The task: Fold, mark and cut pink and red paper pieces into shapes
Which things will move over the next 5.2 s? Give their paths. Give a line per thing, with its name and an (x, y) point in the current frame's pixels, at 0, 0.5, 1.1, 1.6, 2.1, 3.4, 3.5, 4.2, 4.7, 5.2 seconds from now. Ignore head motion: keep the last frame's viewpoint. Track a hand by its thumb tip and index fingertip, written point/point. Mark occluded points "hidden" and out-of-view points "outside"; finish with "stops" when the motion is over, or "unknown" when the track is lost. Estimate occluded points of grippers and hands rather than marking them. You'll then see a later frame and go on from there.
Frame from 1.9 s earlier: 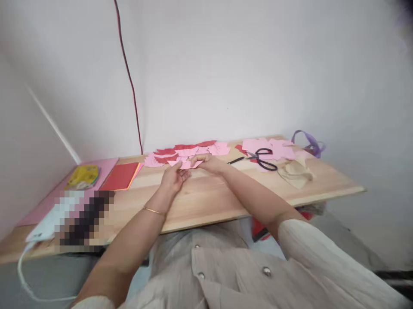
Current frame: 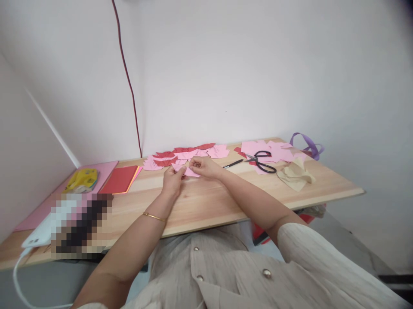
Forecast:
small folded pink paper piece: (190, 173) (191, 173) (191, 172) (188, 169) (191, 171) (191, 173) (191, 172) (189, 165) stops

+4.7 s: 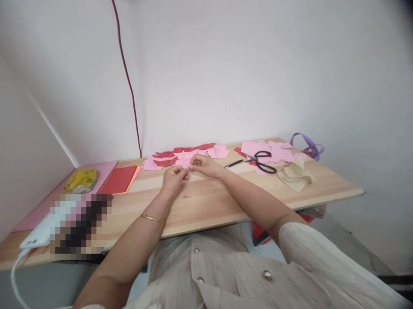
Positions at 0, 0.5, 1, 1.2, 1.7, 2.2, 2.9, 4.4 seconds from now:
right hand: (190, 169)/(192, 165) (189, 171)/(193, 164) (188, 170)/(190, 164) (188, 168)/(191, 165) (188, 168)/(189, 164) (187, 176)/(191, 174) (187, 171)/(189, 168) (192, 166)/(193, 168)

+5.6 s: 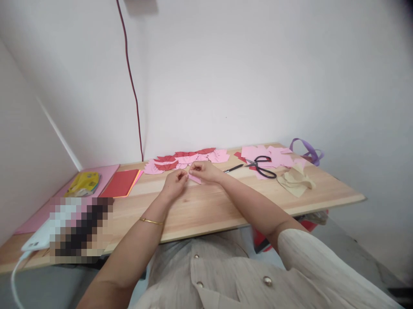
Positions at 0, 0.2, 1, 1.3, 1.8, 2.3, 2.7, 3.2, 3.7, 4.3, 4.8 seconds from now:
right hand: (191, 173)/(191, 174) (192, 173)/(192, 174) (189, 173)/(195, 176) (192, 165)/(193, 175) (192, 173)/(195, 176) (187, 175)/(193, 179) (188, 175)/(194, 178) (189, 170)/(191, 171) (189, 170)/(192, 173) (191, 176)/(186, 171) (191, 176)/(186, 172)

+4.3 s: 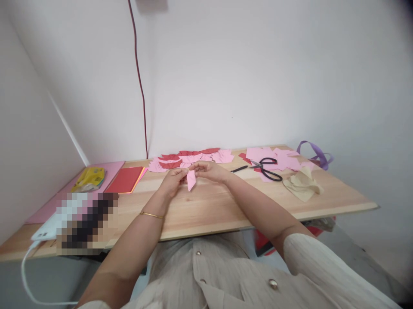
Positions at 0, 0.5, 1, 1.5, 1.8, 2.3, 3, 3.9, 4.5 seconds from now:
small folded pink paper piece: (191, 179) (191, 178) (192, 167) (193, 168) (193, 177) (194, 175) (194, 176) (192, 164) (187, 171)
left hand: (190, 170)/(191, 173) (190, 171)/(189, 174) (192, 171)/(192, 170) (196, 181)/(196, 180) (193, 176)/(190, 178) (190, 171)/(187, 174) (189, 168)/(190, 171) (190, 166)/(189, 166) (188, 169)/(187, 172)
right hand: (195, 175)/(190, 170) (195, 175)/(190, 171) (196, 168)/(196, 167) (196, 166)/(199, 168) (194, 171)/(193, 169) (199, 172)/(192, 174) (196, 169)/(193, 171) (195, 161)/(198, 160) (194, 171)/(194, 166)

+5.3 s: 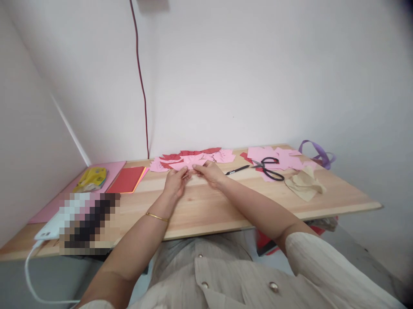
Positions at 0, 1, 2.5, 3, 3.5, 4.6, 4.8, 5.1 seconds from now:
small folded pink paper piece: (190, 165) (195, 171) (189, 165) stops
left hand: (189, 167)/(186, 169) (196, 173)/(192, 175) (193, 169)/(192, 172) stops

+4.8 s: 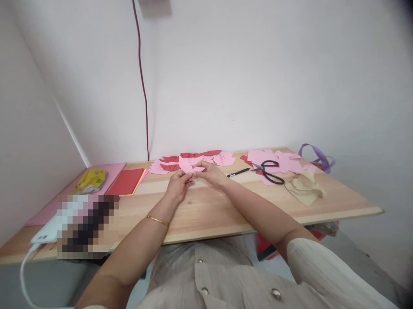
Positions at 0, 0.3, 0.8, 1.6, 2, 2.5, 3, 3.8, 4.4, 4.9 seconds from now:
small folded pink paper piece: (190, 167) (189, 167) (192, 166) (195, 172) (196, 174) (195, 176) (192, 181) (194, 176) (197, 171) (193, 171)
right hand: (193, 174)/(194, 169) (195, 172)/(195, 173) (195, 172)/(197, 174) (194, 176)/(196, 175) (194, 176)/(194, 172) (192, 176)/(192, 171) (193, 178)/(191, 175) (196, 177)/(193, 168) (196, 171)/(203, 175) (193, 171)/(197, 173)

